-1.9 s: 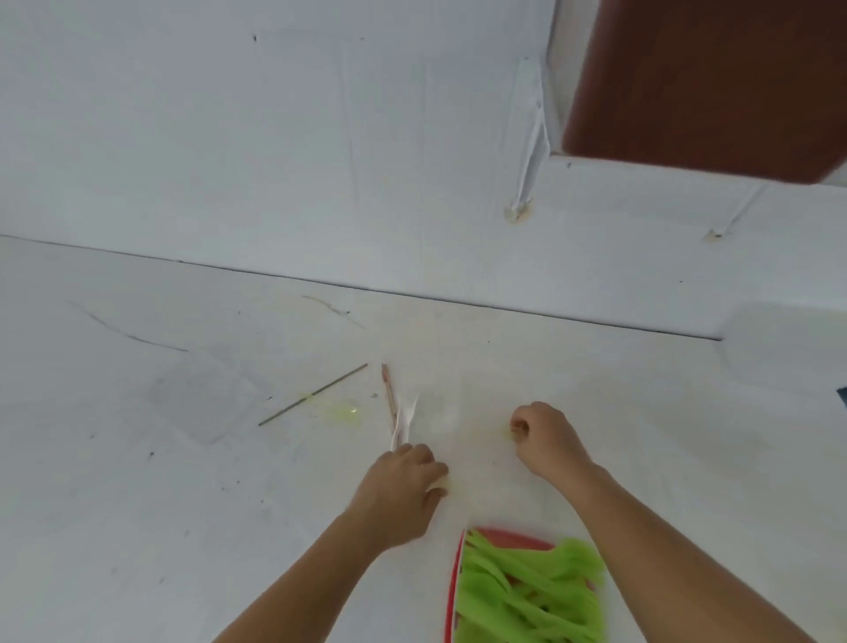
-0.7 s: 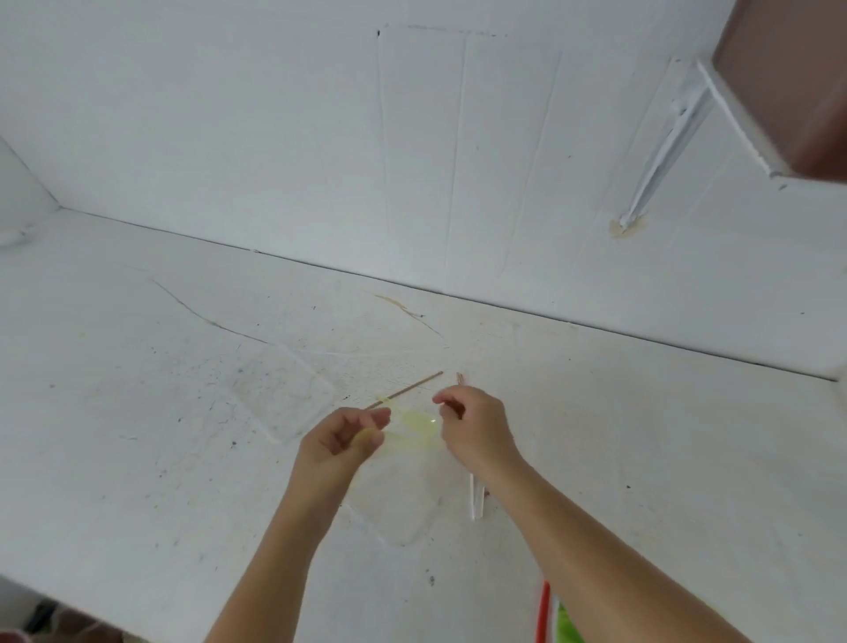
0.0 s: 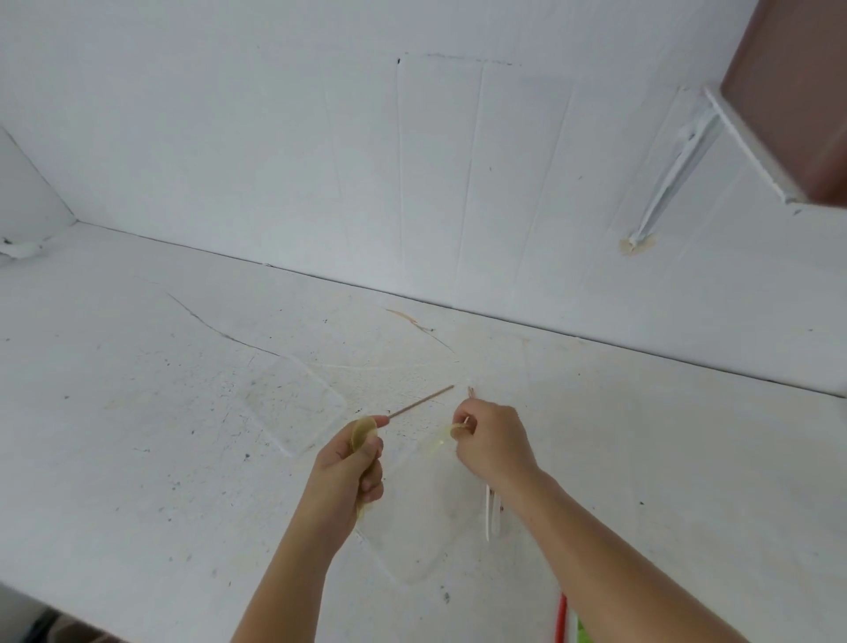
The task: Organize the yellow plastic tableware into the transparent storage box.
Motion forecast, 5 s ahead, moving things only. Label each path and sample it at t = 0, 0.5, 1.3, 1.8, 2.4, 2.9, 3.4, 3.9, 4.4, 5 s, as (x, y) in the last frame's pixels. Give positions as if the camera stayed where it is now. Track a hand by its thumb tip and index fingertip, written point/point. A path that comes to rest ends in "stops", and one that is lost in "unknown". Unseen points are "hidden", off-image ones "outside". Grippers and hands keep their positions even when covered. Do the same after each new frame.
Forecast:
yellow plastic spoons: (363, 444) (472, 509) (501, 495) (806, 608) outside outside stops
clear plastic lid: (584, 465) (584, 465) (584, 465) (584, 465) (584, 465) (584, 465) (584, 465) (591, 473) (514, 443) (349, 446)
clear plastic lid: (417, 514) (417, 514) (417, 514) (417, 514) (417, 514) (417, 514) (417, 514) (417, 514) (438, 536) (277, 431)
left hand: (376, 442)/(388, 424) (479, 492)/(500, 480) (504, 480)/(527, 480) (763, 585)/(792, 622) outside outside (518, 514)/(531, 503) (560, 483)/(555, 447) (439, 495)/(396, 465) (310, 411)/(332, 390)
right hand: (467, 434)/(457, 433) (497, 517)/(491, 492) (513, 476)/(505, 476) outside outside outside (644, 512)/(649, 476) (621, 465)/(619, 476) (553, 430)/(549, 421) (350, 433)/(345, 420)

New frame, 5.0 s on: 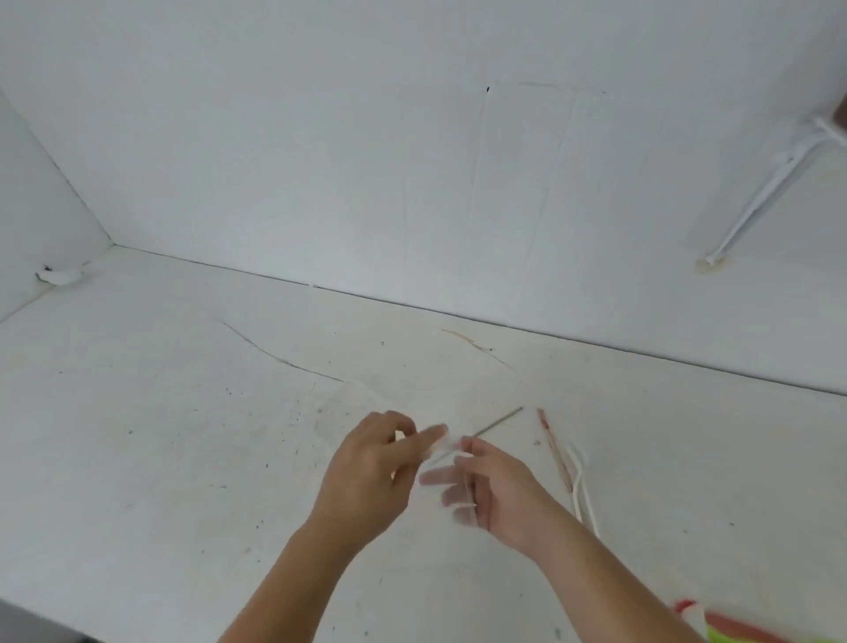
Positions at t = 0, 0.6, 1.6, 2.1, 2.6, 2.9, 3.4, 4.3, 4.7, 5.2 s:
clear plastic lid: (447, 480) (421, 463) (359, 426) (347, 420) (403, 428) (808, 521) outside outside outside outside
left hand: (413, 446)/(439, 425) (360, 472)/(407, 443) (338, 443)/(327, 433) (313, 404)/(317, 400) (361, 429)/(391, 392) (672, 463)/(710, 448) outside outside outside/(846, 448) outside
right hand: (452, 467)/(441, 452) (421, 451)/(421, 435) (388, 403)/(385, 387) (385, 405)/(379, 400) (440, 405)/(439, 384) outside outside outside outside outside

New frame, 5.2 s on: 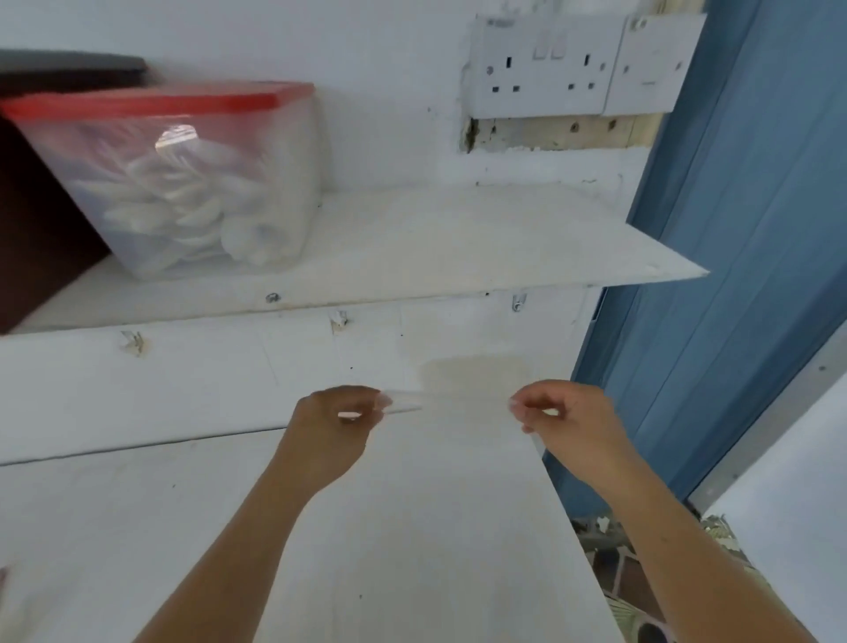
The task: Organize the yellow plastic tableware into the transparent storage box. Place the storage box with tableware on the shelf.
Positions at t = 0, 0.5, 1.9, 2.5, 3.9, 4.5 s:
clear plastic lid: (450, 404) (472, 385) (475, 373) stops
clear box of white cutlery: (192, 192) (192, 192) (205, 225) outside (251, 630) (249, 597)
red rectangular lid: (165, 99) (165, 99) (269, 112) (279, 423) (271, 557) (297, 455)
left hand: (375, 411)/(390, 406) (427, 412)/(440, 389) (20, 94)/(113, 90) unknown
right hand: (516, 407)/(512, 405) (529, 411)/(505, 386) (237, 133)/(235, 76) unknown

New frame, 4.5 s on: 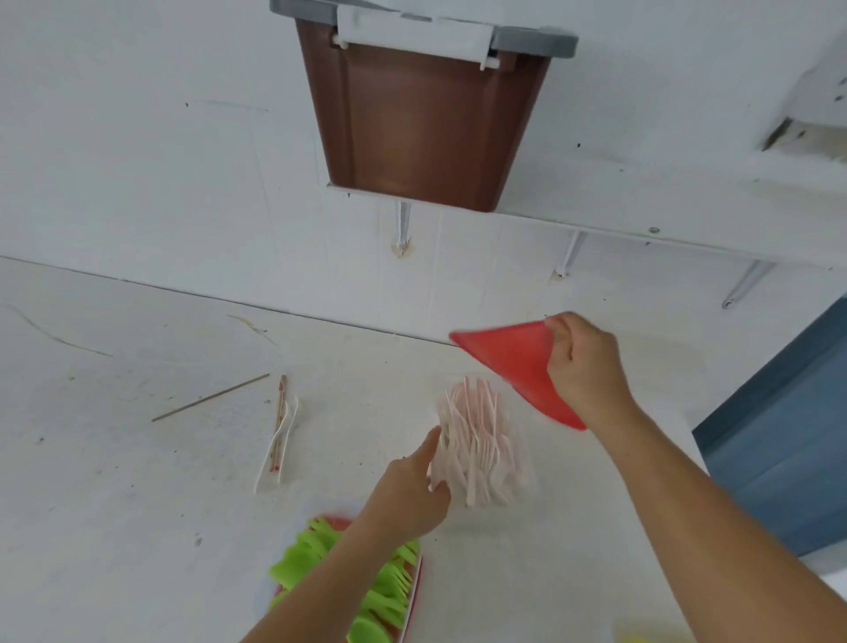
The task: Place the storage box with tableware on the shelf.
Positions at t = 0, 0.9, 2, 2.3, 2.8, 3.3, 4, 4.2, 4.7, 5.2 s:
loose white plastic forks: (279, 440) (295, 413) (485, 426) hidden hidden hidden hidden hidden hidden hidden
red rectangular lid: (523, 365) (518, 381) (516, 363) (471, 421) (467, 434) (466, 440) (468, 452) (467, 452) (467, 452) (466, 442)
left hand: (442, 482)/(436, 423) (283, 437)/(285, 436) (486, 375)/(490, 389) (459, 404)/(452, 397) (448, 409)/(433, 410) (445, 420)/(447, 389) (439, 381)/(431, 370) (428, 377)/(432, 377) (446, 391)/(441, 375) (456, 423)/(434, 397)
right hand: (559, 322)/(542, 328) (538, 365)/(535, 364) (555, 390)/(539, 358) (473, 469)/(477, 456) (509, 454)/(502, 421) (482, 460)/(495, 421) (500, 397)/(503, 373) (491, 394)/(499, 369) (484, 396)/(499, 371) (509, 431)/(509, 401)

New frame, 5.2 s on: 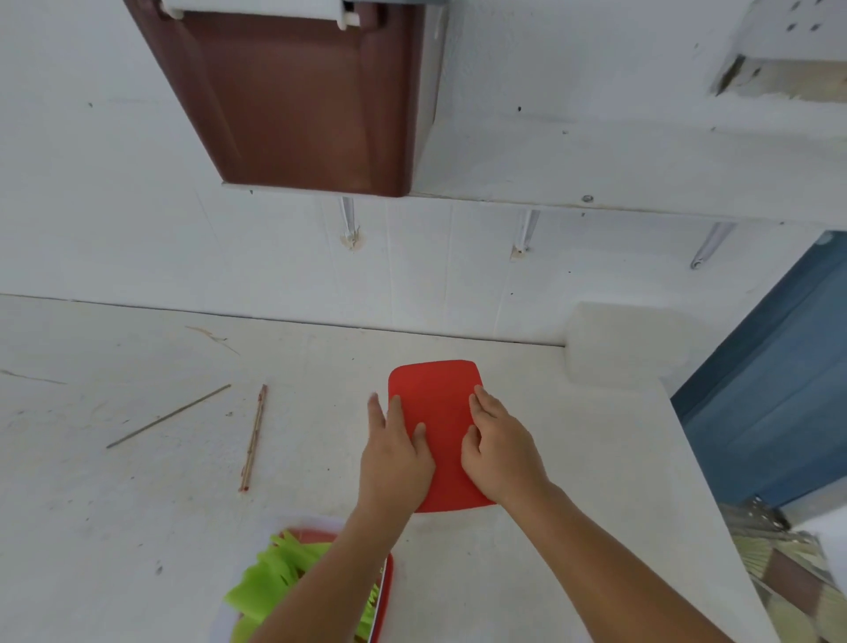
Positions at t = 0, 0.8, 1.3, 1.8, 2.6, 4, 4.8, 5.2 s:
left hand: (417, 421)/(394, 396) (408, 412)/(393, 384) (423, 417)/(415, 374) (417, 377)/(416, 358) (409, 478)/(391, 474) (392, 432)/(398, 418) (394, 435)/(404, 360) (394, 429)/(399, 371)
right hand: (473, 423)/(473, 391) (473, 419)/(479, 387) (479, 407)/(475, 371) (476, 393)/(474, 353) (503, 464)/(499, 459) (476, 427)/(490, 426) (478, 426)/(464, 364) (475, 428)/(476, 369)

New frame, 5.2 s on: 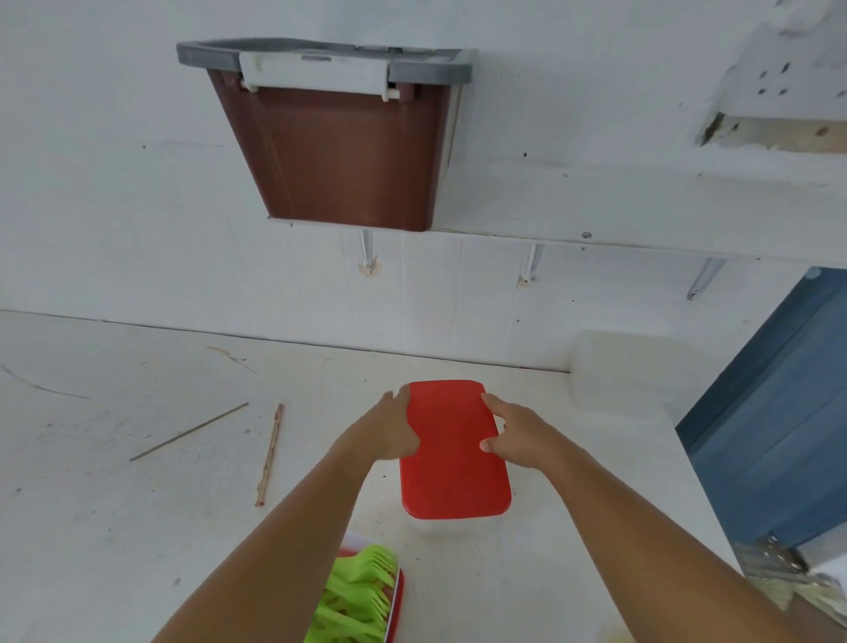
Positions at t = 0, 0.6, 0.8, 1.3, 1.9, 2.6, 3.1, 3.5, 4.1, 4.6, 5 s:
clear box of white cutlery: (453, 475) (483, 487) (547, 554) (701, 112) (570, 170) (545, 154) stops
red rectangular lid: (451, 448) (482, 454) (554, 441) outside (576, 72) (561, 89) (561, 89) (561, 89) (561, 89) (561, 89) hidden
clear box of green cutlery: (355, 594) (355, 594) (355, 594) (355, 594) (355, 594) (355, 594) (332, 615) (287, 520) (298, 596) (329, 605) (334, 600)
red square lid: (397, 606) (397, 606) (397, 606) (397, 606) (397, 606) (397, 606) (397, 606) outside (361, 611) (321, 583) (324, 586)
left hand: (407, 445)/(411, 391) (445, 454)/(435, 461) (482, 430)/(476, 449) outside/(561, 3) (567, 89)/(532, 46) (510, 365)/(519, 335) (263, 580)/(252, 615) (202, 514)/(205, 542) (263, 576)/(261, 606) (258, 572)/(268, 558) (265, 580)/(264, 562)
right hand: (485, 446)/(485, 390) (532, 459)/(520, 461) (678, 475)/(634, 476) outside (669, 41)/(609, 85) (599, 321)/(607, 286) outside/(400, 611) outside (433, 549)/(422, 549) (397, 514)/(391, 540) (392, 530)/(409, 502)

